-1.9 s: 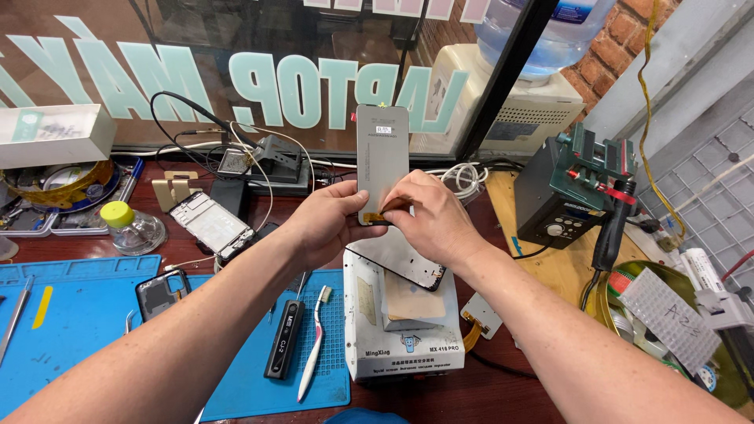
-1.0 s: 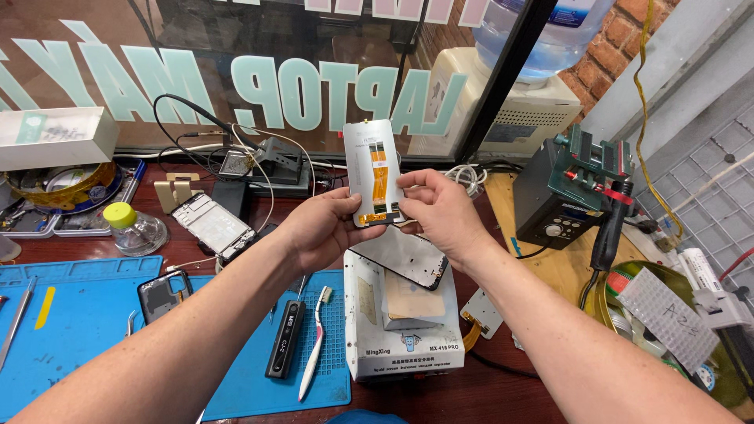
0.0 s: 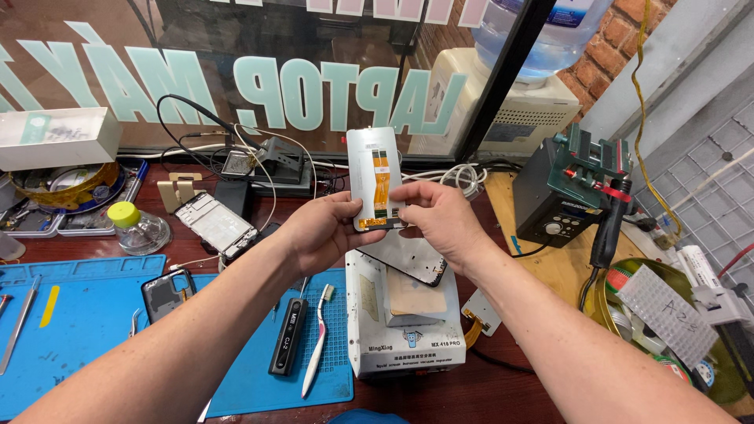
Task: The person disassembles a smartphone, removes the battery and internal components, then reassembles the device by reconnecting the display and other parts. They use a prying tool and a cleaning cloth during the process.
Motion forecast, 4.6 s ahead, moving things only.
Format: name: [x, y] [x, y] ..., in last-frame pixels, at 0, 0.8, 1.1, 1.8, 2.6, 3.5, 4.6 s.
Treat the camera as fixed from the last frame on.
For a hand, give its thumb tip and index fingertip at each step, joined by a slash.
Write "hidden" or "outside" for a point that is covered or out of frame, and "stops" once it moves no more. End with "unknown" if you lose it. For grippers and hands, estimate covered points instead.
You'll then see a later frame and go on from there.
phone display panel with orange flex cable: [376, 178] [359, 233] [350, 236] [360, 230] [403, 218] [413, 210] [413, 192]
left hand: [355, 196]/[377, 196] [364, 209]/[374, 206] [355, 213]/[367, 208] [359, 202]/[372, 200] [391, 198]/[409, 187] [390, 182]/[409, 182] [391, 179]/[405, 177]
right hand: [401, 210]/[393, 194] [384, 172]/[381, 165] [376, 178]/[379, 177] [446, 173]/[454, 178] [466, 205]/[472, 213] [472, 211]/[474, 219] [438, 179]/[413, 185]

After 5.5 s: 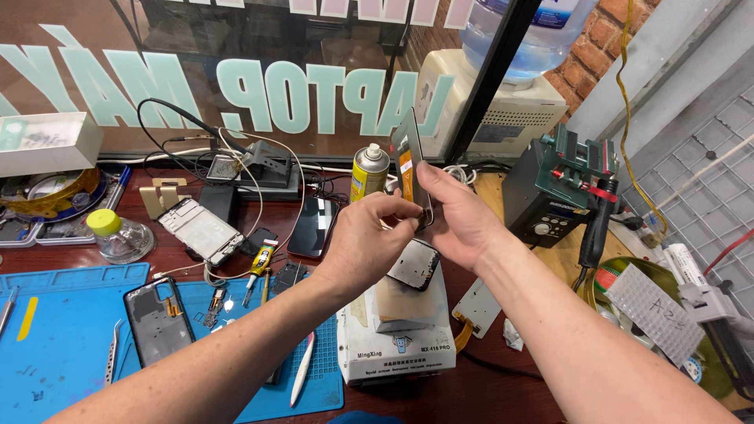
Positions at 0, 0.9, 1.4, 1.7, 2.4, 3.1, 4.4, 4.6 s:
phone display panel with orange flex cable: [410, 165] [421, 188] [442, 183] [458, 187] [436, 200] [463, 206] [410, 271] [410, 271]
phone chassis with battery: [408, 263] [408, 263] [408, 263] [408, 263] [390, 253] [406, 221] [390, 200] [378, 214]
left hand: [415, 220]/[418, 209] [403, 198]/[389, 168] [361, 204]/[354, 182] [338, 252]/[335, 264] [367, 249]/[363, 254] [380, 209]/[382, 211] [357, 200]/[367, 181] [354, 217]/[367, 199]
right hand: [426, 162]/[402, 162] [434, 177]/[409, 180] [459, 167]/[428, 175] [477, 174]/[447, 177] [449, 193]/[430, 202] [476, 203]/[448, 200] [421, 180]/[393, 201] [404, 190]/[386, 196]

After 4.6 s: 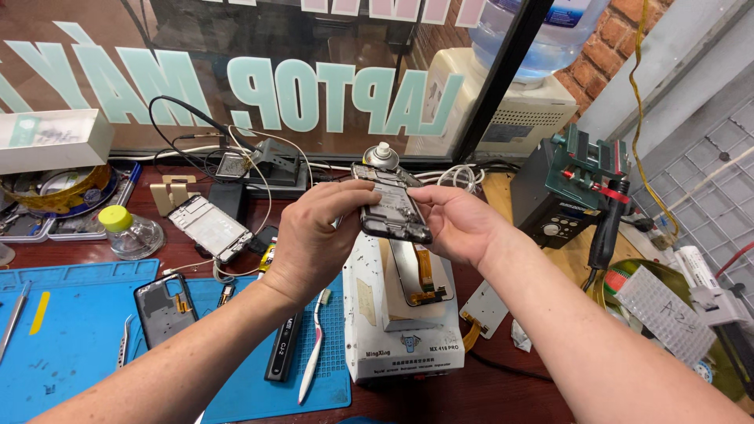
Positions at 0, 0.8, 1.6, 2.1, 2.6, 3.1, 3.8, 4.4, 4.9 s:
phone chassis with battery: [390, 205] [373, 232] [366, 239] [337, 247] [341, 248] [354, 255] [347, 266] stops
blue phone motherboard: hidden [406, 180] [401, 179] [365, 194] [347, 238] [370, 250] [364, 265] stops
left hand: [362, 212]/[375, 193] [365, 215]/[374, 205] [359, 214]/[371, 215] [328, 210]/[345, 223] [342, 210]/[359, 217] [363, 225]/[370, 221] [361, 206]/[360, 228] stops
right hand: [411, 185]/[393, 191] [408, 188]/[406, 191] [408, 188]/[405, 188] [366, 202]/[367, 197] [357, 235]/[361, 207] [369, 198]/[369, 190] [371, 207]/[372, 199] stops

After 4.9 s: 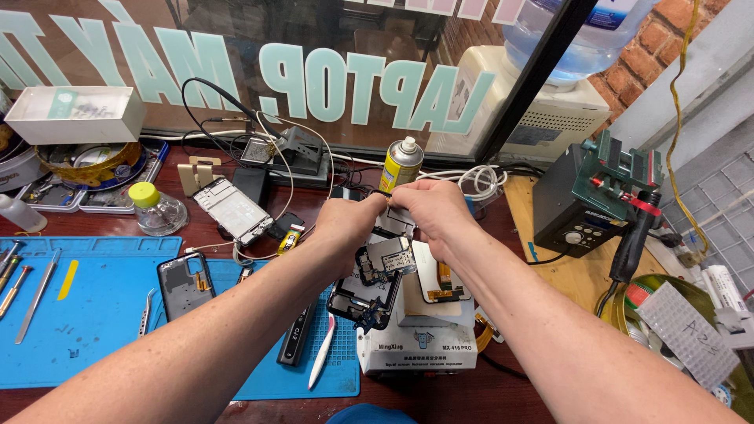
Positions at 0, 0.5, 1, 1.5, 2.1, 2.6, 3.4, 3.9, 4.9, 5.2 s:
phone chassis with battery: [372, 259] [372, 260] [372, 257] [370, 247] [381, 248] [403, 261] stops
blue phone motherboard: [385, 259] [385, 260] [381, 252] [377, 241] [386, 242] [410, 258] [415, 264] stops
left hand: [384, 200]/[378, 226] [382, 201]/[378, 225] [373, 198]/[380, 213] [360, 214]/[371, 215] [372, 220]/[378, 222] [401, 237]/[406, 229] [409, 244]/[414, 230] [408, 245]/[413, 230] [408, 245]/[413, 230] [403, 246]/[407, 232]
right hand: [391, 198]/[392, 194] [392, 200]/[392, 194] [401, 198]/[398, 180] [406, 249]/[391, 232] [414, 251]/[402, 235] [437, 208]/[435, 196] [432, 211]/[431, 202] [434, 203]/[430, 199] [425, 208]/[426, 208] [427, 207]/[421, 207]

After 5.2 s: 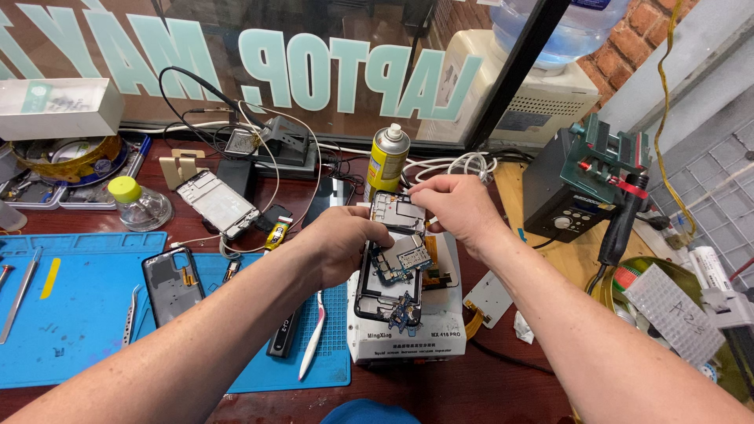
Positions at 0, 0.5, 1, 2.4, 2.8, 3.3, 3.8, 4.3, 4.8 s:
phone chassis with battery: [391, 257] [398, 255] [401, 251] [401, 252] [400, 254] [395, 254] [358, 253] [272, 233] [210, 243]
blue phone motherboard: [402, 258] [409, 256] [413, 253] [413, 253] [410, 257] [404, 257] [365, 251] [279, 229] [217, 238]
left hand: [389, 236]/[394, 222] [397, 236]/[402, 218] [398, 233]/[405, 217] [400, 234]/[405, 216] [398, 236]/[402, 218] [392, 236]/[400, 218] [352, 232]/[354, 223] [261, 216]/[260, 208] [199, 230]/[202, 218]
right hand: [413, 196]/[407, 197] [412, 197]/[413, 194] [419, 198]/[416, 190] [418, 193]/[419, 189] [416, 199]/[416, 188] [417, 186]/[416, 184] [414, 204]/[414, 202] [344, 207]/[348, 199] [307, 260]/[311, 254]

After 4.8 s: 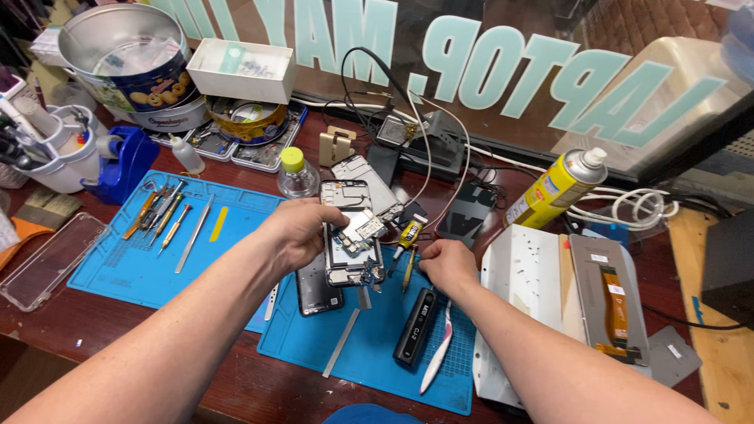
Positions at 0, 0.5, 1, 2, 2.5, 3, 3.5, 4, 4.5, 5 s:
phone chassis with battery: [351, 232] [374, 229] [378, 227] [373, 230] [438, 225] [487, 208] [513, 239] [528, 257] [502, 250] [472, 225]
blue phone motherboard: [360, 230] [384, 228] [417, 228] [414, 260] [395, 275] stops
left hand: [345, 218]/[349, 205] [372, 213]/[375, 203] [373, 212]/[377, 203] [367, 216]/[371, 206] [438, 214]/[425, 180] [473, 190]/[490, 189] [489, 186]/[538, 191] [506, 206]/[561, 216] [480, 203]/[532, 209] [452, 173]/[502, 183]
right hand: [423, 265]/[427, 259] [411, 220]/[408, 227] [435, 219]/[429, 222] [422, 248]/[423, 245] [453, 231]/[451, 226] [484, 243]/[497, 239] [621, 284]/[630, 270] [554, 302]/[605, 267] [603, 262]/[616, 257] [639, 219]/[622, 231]

